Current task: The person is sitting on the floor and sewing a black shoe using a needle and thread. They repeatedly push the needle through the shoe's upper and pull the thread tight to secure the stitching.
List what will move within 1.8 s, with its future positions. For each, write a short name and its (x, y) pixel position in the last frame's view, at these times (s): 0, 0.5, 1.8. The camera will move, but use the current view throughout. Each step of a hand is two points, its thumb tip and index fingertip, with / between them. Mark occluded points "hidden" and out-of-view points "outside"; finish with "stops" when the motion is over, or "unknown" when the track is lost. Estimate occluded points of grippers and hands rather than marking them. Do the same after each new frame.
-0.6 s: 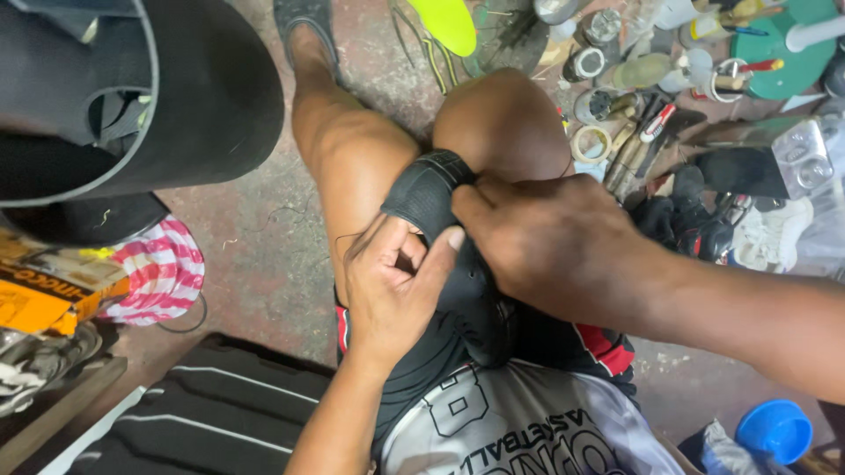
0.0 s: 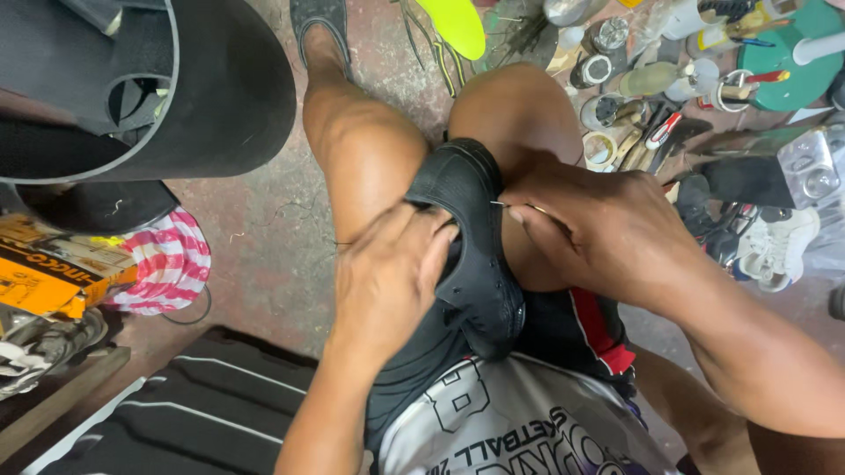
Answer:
black thread: (343, 244) (429, 229) hidden
left hand: (445, 236)/(438, 220) (406, 218)/(420, 208) (447, 221)/(434, 234)
right hand: (527, 217)/(515, 196) (526, 214)/(520, 199) (500, 225)/(551, 203)

